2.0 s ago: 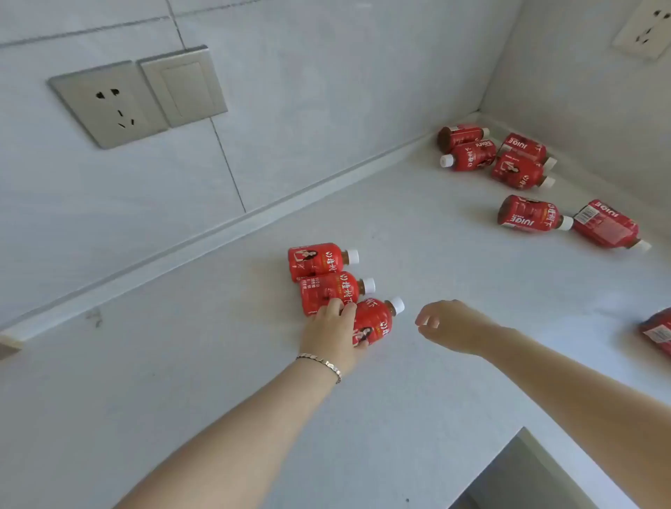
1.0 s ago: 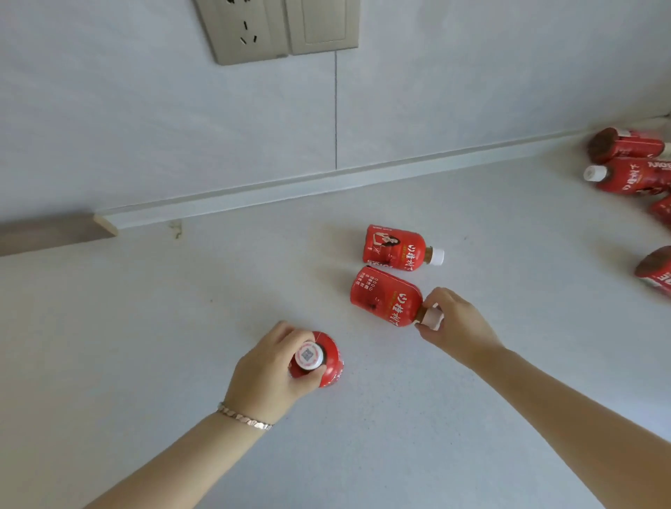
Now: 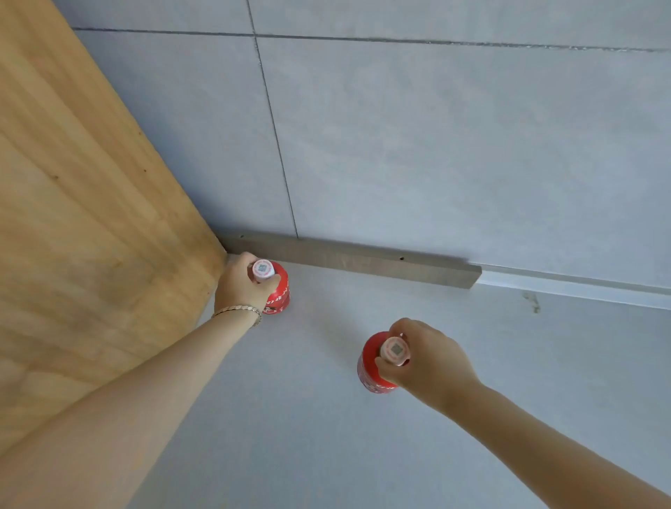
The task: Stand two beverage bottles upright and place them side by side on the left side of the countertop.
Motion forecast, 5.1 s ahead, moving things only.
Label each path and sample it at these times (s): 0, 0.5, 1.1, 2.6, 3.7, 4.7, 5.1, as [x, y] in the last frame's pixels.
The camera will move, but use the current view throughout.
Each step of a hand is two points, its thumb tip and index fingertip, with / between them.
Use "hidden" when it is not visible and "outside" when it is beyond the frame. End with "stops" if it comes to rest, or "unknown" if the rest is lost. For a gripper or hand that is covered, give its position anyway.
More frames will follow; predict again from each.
red juice bottle: [270, 287] [252, 264] hidden hidden hidden [256, 272] [256, 272]
red juice bottle: [380, 363] [308, 299] stops
red juice bottle: outside outside outside outside outside [294, 429] [267, 411]
red juice bottle: hidden hidden hidden hidden outside [444, 447] [335, 374]
left hand: [277, 277]/[266, 270] [261, 274]/[240, 256] [547, 432]/[563, 446] outside outside [296, 405]/[274, 410] [268, 387]/[238, 376]
right hand: [376, 358]/[384, 336] [305, 293]/[321, 279] outside/[660, 485] outside unknown

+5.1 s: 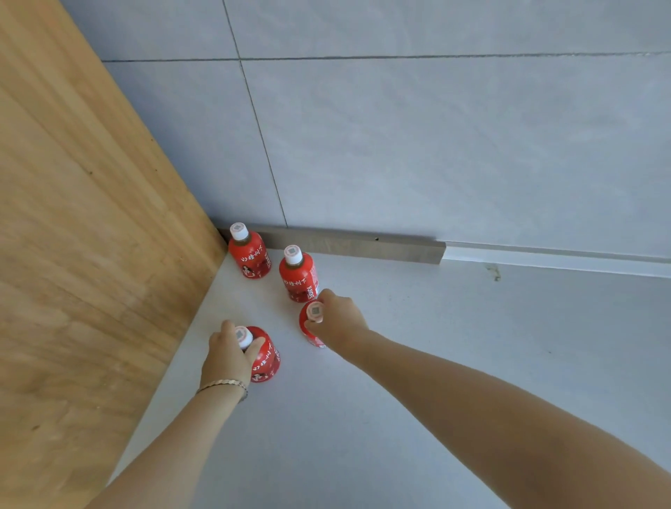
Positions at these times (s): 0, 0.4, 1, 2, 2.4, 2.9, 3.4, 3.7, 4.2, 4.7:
red juice bottle: outside outside outside outside outside outside outside outside outside [357, 474]
red juice bottle: outside outside outside outside outside outside outside outside outside [539, 447]
left hand: [261, 339]/[236, 333] [367, 341]/[363, 339] outside outside outside outside outside outside outside [370, 433]/[358, 444]
right hand: [307, 320]/[319, 300] [439, 380]/[432, 366] outside outside outside outside outside outside outside [523, 425]/[526, 404]

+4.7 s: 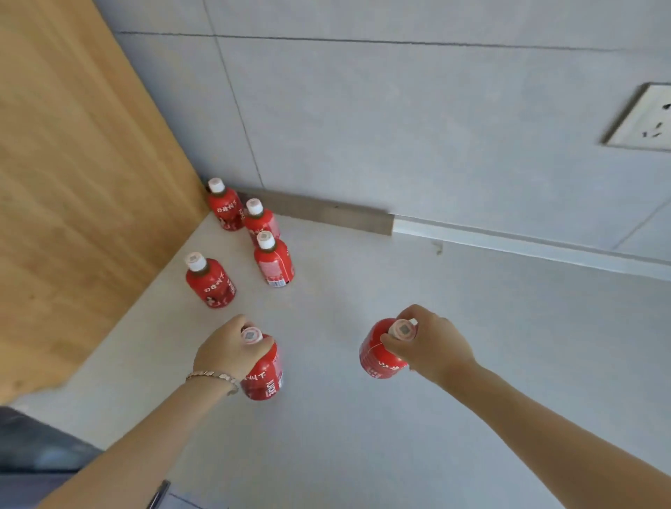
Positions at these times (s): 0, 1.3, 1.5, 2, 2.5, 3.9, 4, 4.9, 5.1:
red juice bottle: [260, 367] hidden hidden hidden hidden hidden hidden [196, 313] [196, 313]
red juice bottle: [385, 348] [270, 305] stops
red juice bottle: outside outside outside outside outside outside outside [251, 334] [245, 332]
red juice bottle: outside outside outside outside outside outside outside [353, 327] [311, 289]
left hand: [271, 334]/[257, 337] [493, 353]/[501, 362] outside outside outside outside outside [250, 322]/[240, 312] [245, 322]/[241, 306]
right hand: [381, 336]/[392, 324] [647, 427]/[638, 419] outside outside outside outside outside [348, 309]/[359, 301] [304, 275]/[316, 265]

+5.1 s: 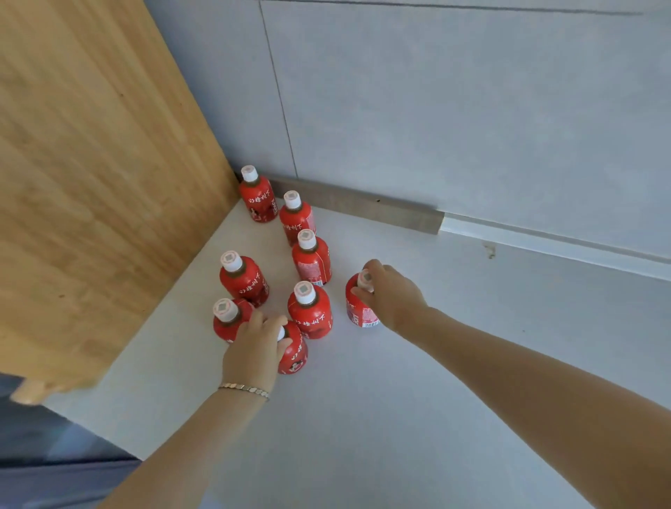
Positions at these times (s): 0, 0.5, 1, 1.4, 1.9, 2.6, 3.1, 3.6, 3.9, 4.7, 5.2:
red juice bottle: [290, 347] [277, 337] stops
red juice bottle: [362, 300] [346, 287] stops
red juice bottle: outside outside outside outside outside outside outside outside outside [664, 423] [300, 394]
red juice bottle: outside outside outside outside outside outside outside outside outside outside [402, 357]
left hand: [288, 333]/[283, 314] [338, 354]/[346, 337] outside outside outside outside outside outside outside outside/[658, 381] [309, 370]/[286, 375]
right hand: [354, 284]/[366, 272] [417, 339]/[416, 329] outside outside outside outside outside outside outside outside [393, 338]/[410, 322]

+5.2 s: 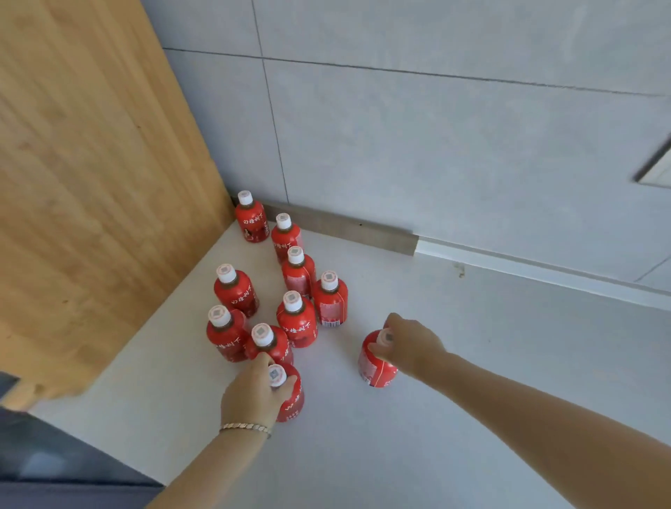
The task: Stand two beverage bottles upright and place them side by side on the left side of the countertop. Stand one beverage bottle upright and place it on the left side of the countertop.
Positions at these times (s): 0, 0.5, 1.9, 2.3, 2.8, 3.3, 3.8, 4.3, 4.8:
red juice bottle: [379, 359] [326, 341] stops
red juice bottle: hidden hidden hidden hidden hidden hidden hidden outside [376, 346]
left hand: [294, 370]/[273, 373] [293, 398]/[289, 376] unknown
right hand: [370, 340]/[386, 327] [359, 364]/[360, 351] unknown

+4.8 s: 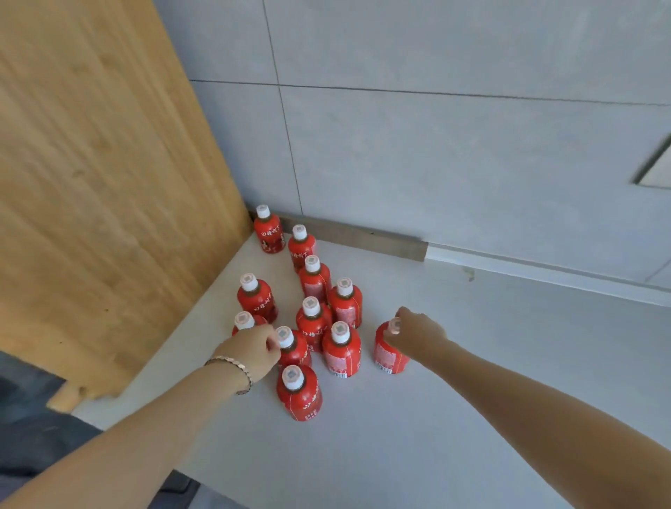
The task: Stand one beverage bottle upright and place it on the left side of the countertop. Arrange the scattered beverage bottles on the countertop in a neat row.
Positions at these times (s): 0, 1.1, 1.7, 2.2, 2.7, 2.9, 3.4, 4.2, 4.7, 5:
red juice bottle: [302, 247] [293, 245] [282, 225] [276, 221] [280, 223] [280, 222] [281, 223] [280, 223] [274, 220] [274, 220]
red juice bottle: [315, 278] [315, 278] [315, 278] [315, 278] [309, 253] [304, 233] stops
red juice bottle: [346, 303] [346, 303] [346, 303] [346, 303] [346, 303] [346, 303] [339, 298] [323, 234] [316, 229] [316, 229]
red juice bottle: [391, 347] hidden hidden [366, 323] stops
left hand: [275, 341]/[272, 350] [267, 217]/[259, 210] [263, 215]/[263, 207] [271, 214]/[268, 187] [280, 225]/[288, 205] [282, 224]/[288, 203] [281, 225]/[287, 205] [279, 223]/[287, 202] [281, 238]/[288, 223] [263, 287]/[259, 278]
right hand: [389, 328]/[398, 322] [286, 235]/[307, 229] [275, 229]/[292, 214] [292, 232]/[305, 222] [300, 231]/[312, 233] [298, 212]/[311, 217] [327, 290]/[347, 280] [316, 240]/[335, 227] [302, 272]/[319, 272] [295, 313]/[313, 297]

